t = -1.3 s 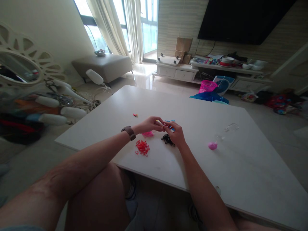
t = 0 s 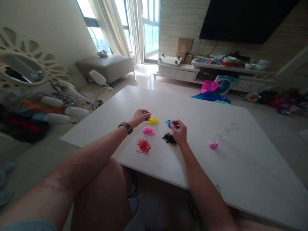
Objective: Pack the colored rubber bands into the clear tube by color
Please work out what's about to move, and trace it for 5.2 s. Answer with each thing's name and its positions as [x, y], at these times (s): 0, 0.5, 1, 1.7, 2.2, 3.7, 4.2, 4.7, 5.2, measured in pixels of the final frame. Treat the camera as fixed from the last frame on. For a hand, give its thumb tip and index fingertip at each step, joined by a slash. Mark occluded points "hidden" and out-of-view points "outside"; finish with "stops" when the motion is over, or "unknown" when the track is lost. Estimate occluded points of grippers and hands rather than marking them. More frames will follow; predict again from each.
small clump of red rubber bands: [137, 115] [137, 115] [137, 115] [137, 115] [137, 115] [154, 125] [159, 126] [161, 127] [149, 142]
left hand: [153, 115]/[151, 116] [161, 127]/[162, 126] [154, 131]/[158, 132] unknown
right hand: [172, 123]/[171, 124] [165, 126]/[164, 126] [166, 126]/[165, 128] [166, 126]/[166, 128] [166, 126]/[166, 129] [162, 128]/[162, 126] [162, 128]/[162, 128] [164, 127]/[164, 128] [151, 144]/[150, 145]

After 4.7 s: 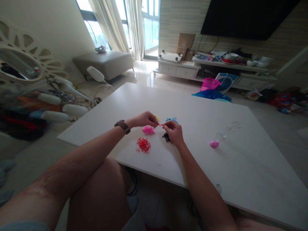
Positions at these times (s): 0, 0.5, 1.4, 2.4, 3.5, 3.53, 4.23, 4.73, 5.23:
small clump of red rubber bands: [161, 126] [149, 141] hidden hidden hidden hidden hidden hidden hidden
left hand: [157, 126]/[158, 126] [154, 127]/[155, 127] [154, 128]/[156, 126] [159, 127]/[160, 125] [157, 122]/[156, 120] [157, 122]/[156, 120] [151, 119]/[149, 117] [149, 117]/[148, 118] [151, 127]/[152, 127]
right hand: [164, 126]/[164, 126] [151, 143]/[150, 143] [153, 140]/[152, 140] [157, 128]/[161, 126] [155, 129]/[155, 129] [156, 128]/[156, 128] [164, 124]/[163, 125] [172, 122]/[172, 129] [170, 128]/[173, 135]

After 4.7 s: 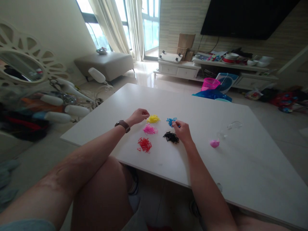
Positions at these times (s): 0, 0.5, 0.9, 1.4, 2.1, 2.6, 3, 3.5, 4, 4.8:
clear plastic tube: [230, 130] [230, 130] [230, 130] [230, 130] [203, 142] [187, 150] [187, 149] [187, 148] [185, 147] [186, 151]
left hand: [150, 117]/[149, 118] [152, 127]/[153, 126] [153, 123]/[154, 123] [151, 118]/[152, 120] [169, 136]/[169, 137] [164, 140]/[168, 137] [166, 139]/[170, 135] [169, 134]/[171, 134] [182, 143]/[181, 141] [185, 148]/[187, 150]
right hand: [173, 122]/[173, 128] [171, 128]/[174, 135] [174, 124]/[174, 128] [221, 117]/[223, 112] [195, 142]/[197, 129] [181, 155]/[179, 141] [181, 154]/[180, 140] [181, 154]/[181, 139] [178, 153]/[182, 137] [177, 155]/[179, 142]

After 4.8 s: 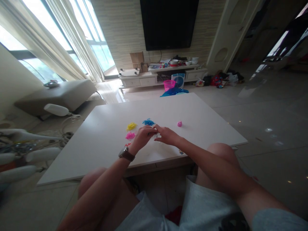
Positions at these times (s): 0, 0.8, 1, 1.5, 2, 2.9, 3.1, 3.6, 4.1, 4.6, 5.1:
bunch of black rubber bands: [150, 134] [150, 134] [150, 134] [152, 132] [153, 132] [149, 127] [149, 126] [155, 130] stops
left hand: [156, 133]/[158, 133] [146, 132]/[148, 130] [149, 138]/[149, 132] [149, 137]/[151, 134] [148, 134]/[151, 133] [146, 126]/[148, 127] [147, 126]/[150, 127] [152, 130]/[158, 130] [154, 130]/[156, 131] [154, 130]/[157, 132] [153, 130]/[158, 130]
right hand: [155, 140]/[153, 131] [156, 140]/[153, 129] [157, 140]/[153, 129] [160, 140]/[158, 130] [161, 138]/[159, 128] [155, 138]/[157, 130] stops

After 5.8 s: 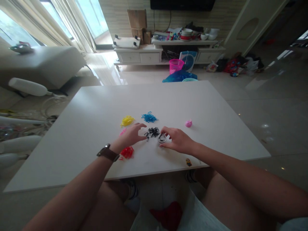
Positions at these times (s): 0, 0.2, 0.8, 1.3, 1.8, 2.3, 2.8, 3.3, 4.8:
clear plastic tube: [163, 139] [163, 140] [164, 142] [171, 133] stops
bunch of black rubber bands: [153, 133] [154, 133] [157, 133] [155, 129] [161, 134] [163, 134] [165, 135] [162, 134] [157, 134]
left hand: [148, 137]/[148, 127] [152, 140]/[155, 127] [154, 133]/[156, 133] [158, 129]/[158, 128] [160, 135]/[162, 134] [161, 133]/[162, 133] [162, 132]/[163, 131] [157, 129]/[159, 128] [154, 133]/[155, 134]
right hand: [161, 146]/[162, 136] [161, 148]/[161, 138] [163, 149]/[162, 139] [168, 138]/[168, 132] [165, 141]/[163, 134] [163, 140]/[163, 133] [163, 141]/[162, 133] [162, 139]/[163, 131] [167, 141]/[165, 133]

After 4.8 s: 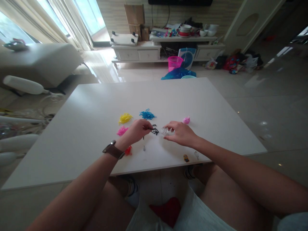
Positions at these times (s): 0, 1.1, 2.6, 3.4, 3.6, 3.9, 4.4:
clear plastic tube: [167, 132] [166, 134] [166, 133] [170, 126] [170, 127] [170, 129] [167, 133]
bunch of black rubber bands: [154, 130] [159, 133] [161, 133] [169, 132] [171, 133] [172, 136] hidden
left hand: [151, 130]/[152, 131] [157, 132]/[160, 134] [158, 132]/[161, 132] [155, 135]/[158, 128] [155, 133]/[157, 132] [155, 133]/[157, 134] [159, 129]/[162, 130]
right hand: [165, 137]/[163, 130] [161, 140]/[161, 133] [161, 138]/[162, 131] [167, 128]/[170, 122] [168, 130]/[170, 124] [168, 131]/[170, 126] [168, 137]/[166, 130]

